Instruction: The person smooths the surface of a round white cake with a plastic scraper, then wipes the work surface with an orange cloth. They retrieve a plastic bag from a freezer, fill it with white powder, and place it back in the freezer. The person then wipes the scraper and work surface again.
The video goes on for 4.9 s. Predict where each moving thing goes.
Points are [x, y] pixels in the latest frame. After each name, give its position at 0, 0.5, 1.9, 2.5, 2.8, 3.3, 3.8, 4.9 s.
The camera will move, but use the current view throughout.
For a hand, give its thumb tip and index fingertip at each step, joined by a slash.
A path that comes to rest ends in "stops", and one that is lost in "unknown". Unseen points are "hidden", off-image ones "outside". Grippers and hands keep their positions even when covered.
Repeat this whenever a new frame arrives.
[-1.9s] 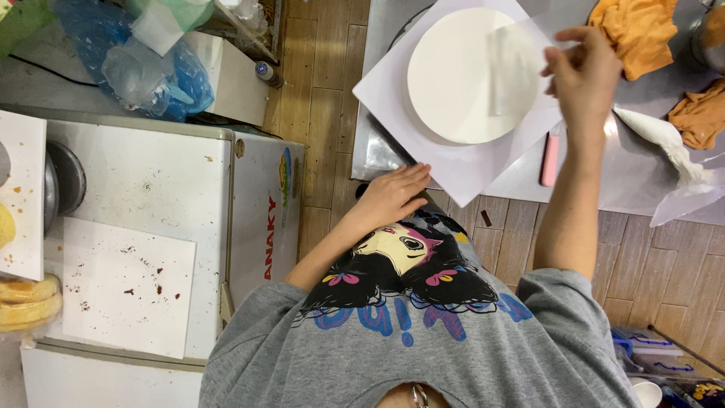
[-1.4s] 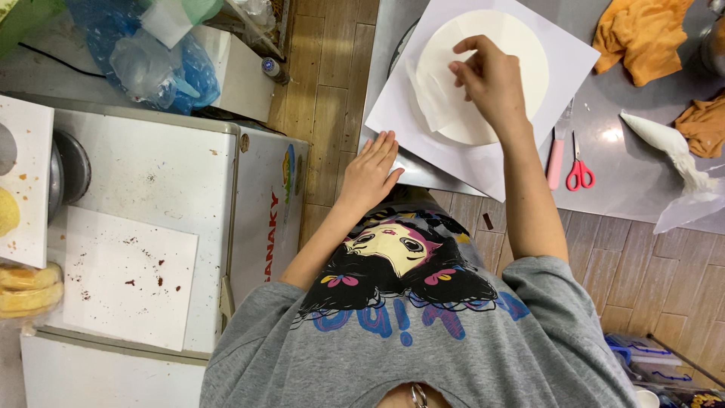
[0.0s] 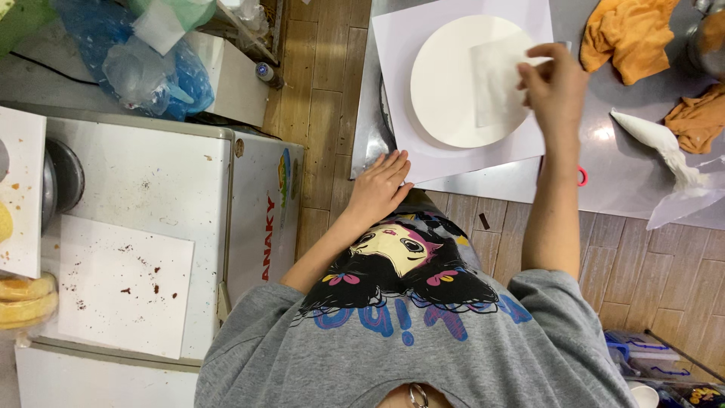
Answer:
clear plastic scraper sheet: [503, 83] [443, 100] [566, 65] [442, 91] [492, 79] [468, 100] [552, 92] [675, 183]
left hand: [410, 183]/[406, 163] [409, 182]/[410, 154] [399, 169]/[403, 154] [395, 172]/[400, 147] [395, 174]/[400, 149] [396, 175]/[401, 150] [399, 181]/[405, 155] [421, 201]/[428, 183]
right hand: [522, 65]/[529, 55] [450, 75]/[455, 63] [585, 87]/[611, 71] [461, 78]/[465, 61] [514, 70]/[521, 54] [488, 99]/[492, 83] [579, 90]/[589, 78] [664, 203]/[678, 196]

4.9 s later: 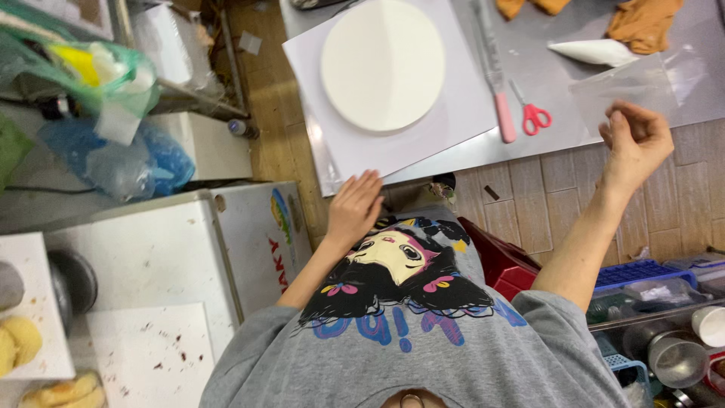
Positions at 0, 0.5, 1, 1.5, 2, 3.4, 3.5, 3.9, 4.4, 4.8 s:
clear plastic scraper sheet: [621, 93] outside outside outside hidden [593, 35] [582, 35] outside outside outside
small darker orange cloth: [643, 23] [643, 23] [643, 23] [643, 23] [643, 23] [637, 9] [628, 13] [624, 1] outside outside
left hand: [379, 197]/[379, 178] [504, 158]/[510, 138] [567, 115]/[574, 94] [594, 69]/[607, 46] [595, 76]/[606, 55] [588, 78]/[584, 63] [576, 75]/[568, 63] [588, 33]/[583, 17] outside outside
right hand: [619, 116]/[629, 104] outside outside outside unknown

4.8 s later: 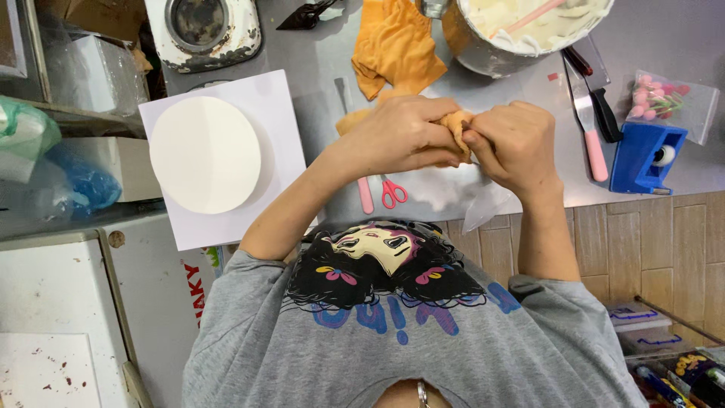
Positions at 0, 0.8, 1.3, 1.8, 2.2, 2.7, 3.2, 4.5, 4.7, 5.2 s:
clear plastic scraper sheet: [464, 153] [487, 164] [532, 117] [480, 153] [393, 134] [429, 122] [485, 90] hidden hidden hidden
small darker orange cloth: [451, 127] [450, 154] [465, 166] [463, 87] [384, 92] [411, 125] [449, 164] [396, 168] [378, 166] [386, 122]
piping bag of white cream: [480, 204] [480, 204] [480, 204] [480, 204] [480, 204] [480, 204] [480, 204] [480, 204] [480, 204] [525, 165]
left hand: [456, 167]/[457, 152] [439, 152]/[451, 147] [461, 169]/[471, 154] [447, 150]/[475, 107] [372, 93]/[371, 47] [408, 147]/[420, 89] [445, 153]/[452, 150] [388, 191]/[391, 149] [367, 177]/[362, 150] [401, 145]/[395, 113]
right hand: [461, 133]/[478, 134] [510, 160]/[503, 166] [606, 133]/[566, 137] [500, 160]/[489, 115] [416, 180]/[401, 151] [445, 108]/[457, 130] [525, 75]/[516, 93] [402, 179]/[387, 182] [429, 186]/[427, 163] [519, 176]/[521, 149]

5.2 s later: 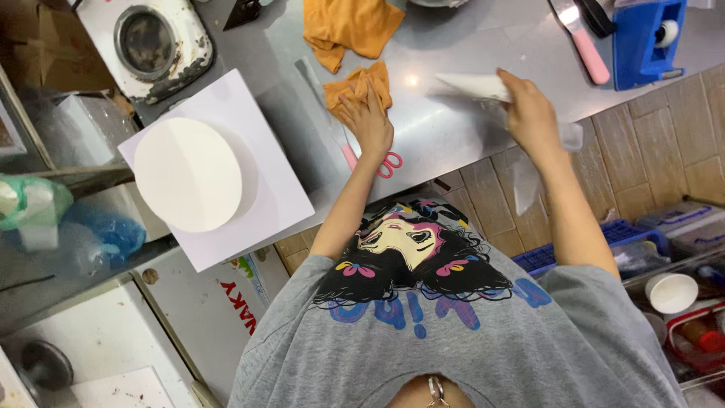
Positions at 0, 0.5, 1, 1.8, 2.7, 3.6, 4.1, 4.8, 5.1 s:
round white cake on square board: [191, 173] [191, 173] [191, 173] [191, 173] [191, 173] [191, 173] [191, 173] [202, 184] [200, 188]
small darker orange cloth: [358, 91] [487, 98] [532, 114] [525, 118] [360, 75] [417, 103] [398, 142] [386, 163] [386, 163]
piping bag of white cream: [496, 88] [647, 167] [646, 237] [635, 232] [513, 103] [494, 101] stops
left hand: [381, 110]/[364, 79] [488, 130]/[498, 94] [510, 140]/[536, 119] [501, 139]/[532, 124] [371, 88]/[358, 65] [397, 197]/[397, 174] [244, 321]/[242, 303] [218, 265]/[180, 254] [262, 274]/[237, 256]
right hand: [507, 104]/[501, 74] [612, 203]/[638, 177] [603, 261]/[628, 241] [607, 256]/[630, 232] [528, 117]/[522, 88] [411, 122]/[427, 100] [397, 155]/[408, 133] [327, 237]/[326, 215] [352, 228]/[356, 208]

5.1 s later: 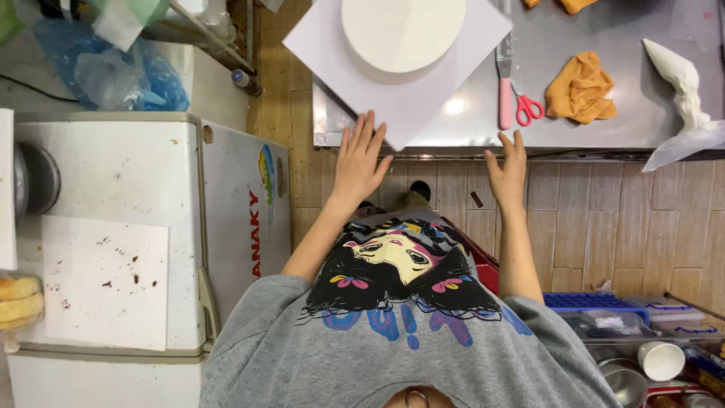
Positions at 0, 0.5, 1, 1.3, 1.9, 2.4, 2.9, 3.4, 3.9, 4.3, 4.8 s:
round white cake on square board: [402, 23] [404, 12] [403, 23] [404, 27] [406, 28] [405, 29] [410, 30] [408, 35] [405, 34] [411, 33] [410, 37]
small darker orange cloth: [580, 88] [590, 81] [617, 60] [551, 54] [509, 35] [453, 98] [509, 94] [465, 138] [471, 83] [496, 85] [453, 116]
left hand: [389, 155]/[379, 121] [371, 124]/[347, 105] [378, 120]/[342, 100] [369, 117]/[329, 110] [391, 127]/[353, 112] [410, 130]/[373, 121] [383, 134]/[351, 112] [440, 148]/[421, 122] [433, 149]/[391, 127] [404, 139]/[373, 110] [447, 145]/[405, 112]
right hand: [488, 152]/[502, 134] [570, 118]/[576, 98] [668, 27]/[642, 21] [575, 6]/[561, 19] [502, 27]/[497, 12] [452, 117]/[440, 105] [501, 75]/[490, 60] [465, 134]/[450, 118] [466, 94]/[466, 81] [498, 93]/[483, 80] [458, 137]/[446, 118]

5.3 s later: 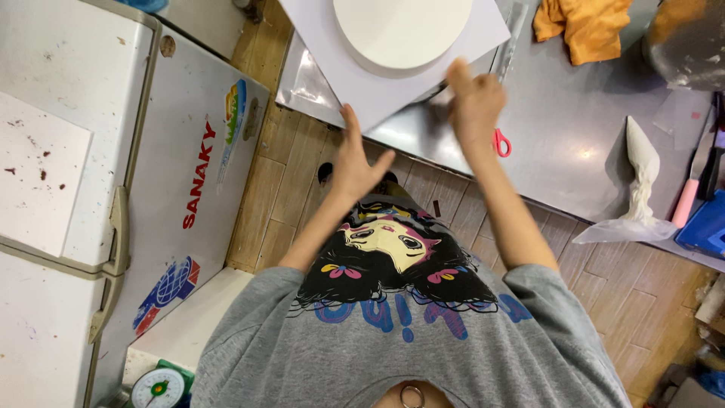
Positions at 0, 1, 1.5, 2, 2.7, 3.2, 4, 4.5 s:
round white cake on square board: [401, 20] [395, 1] outside outside [401, 3] [401, 3] hidden hidden
small darker orange cloth: [458, 82] [431, 143] [378, 130] [556, 119] [584, 118] hidden hidden hidden
white freezer lid: [48, 334] [48, 334] [48, 334] [48, 334] [48, 334] [48, 334] outside hidden
left hand: [392, 153]/[342, 105] [388, 157]/[370, 107] [353, 157]/[329, 106] [376, 146]/[370, 107] [276, 158]/[239, 129] [139, 274]/[84, 282] [69, 291]/[58, 294] outside
right hand: [462, 90]/[459, 80] [439, 139]/[430, 116] [378, 139]/[370, 125] [528, 139]/[525, 120] [384, 201]/[373, 189] [236, 261]/[218, 257] [115, 247]/[102, 255] [61, 265]/[54, 272]

